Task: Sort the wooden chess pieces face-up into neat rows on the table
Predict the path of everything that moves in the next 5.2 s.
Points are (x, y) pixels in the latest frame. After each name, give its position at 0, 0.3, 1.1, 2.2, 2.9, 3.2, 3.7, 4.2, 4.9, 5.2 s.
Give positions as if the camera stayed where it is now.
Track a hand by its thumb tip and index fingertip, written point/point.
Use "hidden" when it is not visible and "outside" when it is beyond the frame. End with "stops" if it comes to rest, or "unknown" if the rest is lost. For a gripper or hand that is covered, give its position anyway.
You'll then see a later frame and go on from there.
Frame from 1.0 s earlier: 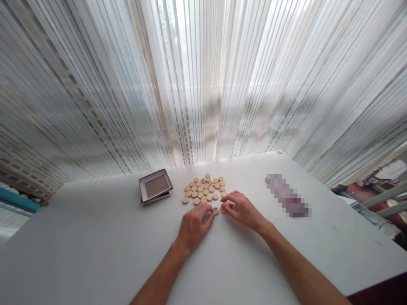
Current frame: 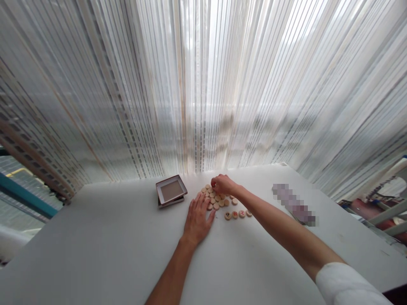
round wooden chess piece with black character: (213, 186) (214, 178) (227, 208) (225, 216) (226, 219) (226, 218) (233, 204) (245, 194) (246, 194) (251, 191)
left hand: (213, 210)/(212, 199) (213, 210)/(213, 200) (223, 213)/(223, 216) (225, 215)/(226, 221) stops
right hand: (211, 185)/(210, 181) (214, 180)/(211, 177) (228, 213)/(225, 207) (227, 221)/(222, 211) (227, 222)/(220, 212) (228, 220)/(221, 210) (235, 208)/(232, 201) (246, 194)/(242, 191) (248, 194)/(243, 191) (254, 190)/(249, 188)

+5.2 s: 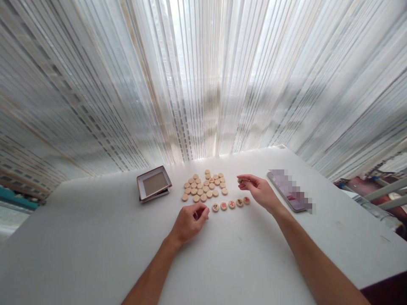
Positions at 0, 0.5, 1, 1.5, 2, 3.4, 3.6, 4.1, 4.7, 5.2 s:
round wooden chess piece with black character: (241, 180) (243, 182) (246, 182) (213, 210) (211, 211) (250, 210) stops
right hand: (243, 180)/(238, 178) (241, 182)/(241, 179) (244, 180)/(244, 180) (216, 211)/(213, 206) (213, 217)/(207, 211) (250, 207)/(254, 210) (251, 206)/(256, 211) (248, 191)/(247, 193) (213, 181)/(210, 183) (212, 182)/(210, 182)

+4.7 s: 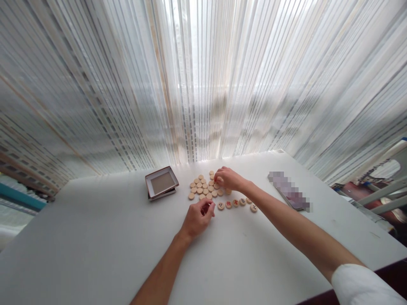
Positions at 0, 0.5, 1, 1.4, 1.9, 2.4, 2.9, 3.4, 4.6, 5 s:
round wooden chess piece with red character: (216, 181) (216, 181) (216, 192) (214, 204) (215, 205) (216, 207) (216, 206) (216, 207) (217, 206) (217, 210)
right hand: (218, 181)/(216, 183) (217, 182)/(216, 182) (218, 196)/(213, 191) (217, 208)/(213, 206) (221, 207)/(212, 201) (217, 211)/(212, 207) (218, 211)/(213, 204) (218, 211)/(213, 205) (218, 212)/(214, 207) (218, 215)/(213, 209)

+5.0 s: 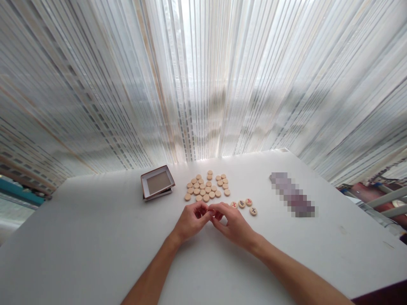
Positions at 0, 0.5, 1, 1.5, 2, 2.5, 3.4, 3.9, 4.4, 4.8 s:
round wooden chess piece with red character: (213, 213) (212, 212) (213, 213) (242, 182) (245, 185) (244, 203) (246, 212) stops
round wooden chess piece with red character: (227, 192) (227, 192) (227, 192) (227, 192) (227, 192) (227, 192) (227, 192) (227, 192) (228, 193) (218, 202)
right hand: (214, 218)/(208, 213) (212, 217)/(209, 210) (212, 218)/(211, 215) (242, 183)/(241, 180) (246, 184)/(245, 181) (247, 205)/(245, 206) (248, 210)/(249, 213) (241, 191)/(236, 188) (227, 192)/(230, 194) (221, 205)/(216, 199)

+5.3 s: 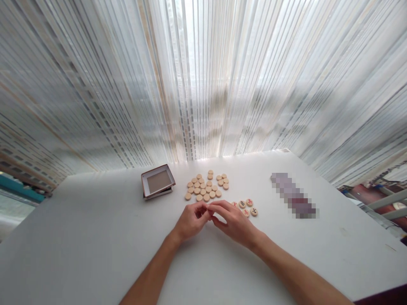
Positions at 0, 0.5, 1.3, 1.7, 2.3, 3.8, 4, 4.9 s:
round wooden chess piece with red character: (211, 212) (211, 212) (213, 211) (213, 210) (212, 209) (225, 194) (243, 181) (246, 180)
right hand: (215, 217)/(206, 210) (215, 217)/(205, 207) (216, 213)/(209, 212) (215, 213)/(209, 206) (215, 213)/(208, 203) (227, 198)/(224, 192) (243, 182)/(243, 177) (246, 179)/(246, 176)

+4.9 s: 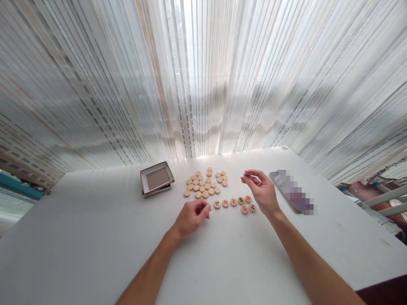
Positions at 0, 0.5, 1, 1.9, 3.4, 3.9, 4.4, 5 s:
round wooden chess piece with red character: (245, 177) (213, 203) (215, 206) (236, 211) stops
round wooden chess piece: (225, 183) (225, 183) (225, 183) (225, 183) (225, 183) (225, 183) (222, 184) (209, 205)
right hand: (245, 176)/(245, 173) (218, 205)/(211, 200) (220, 205)/(213, 203) (236, 211)/(237, 213) (239, 206)/(234, 191) (235, 186)/(231, 184) (221, 185)/(222, 184) (210, 208)/(202, 201)

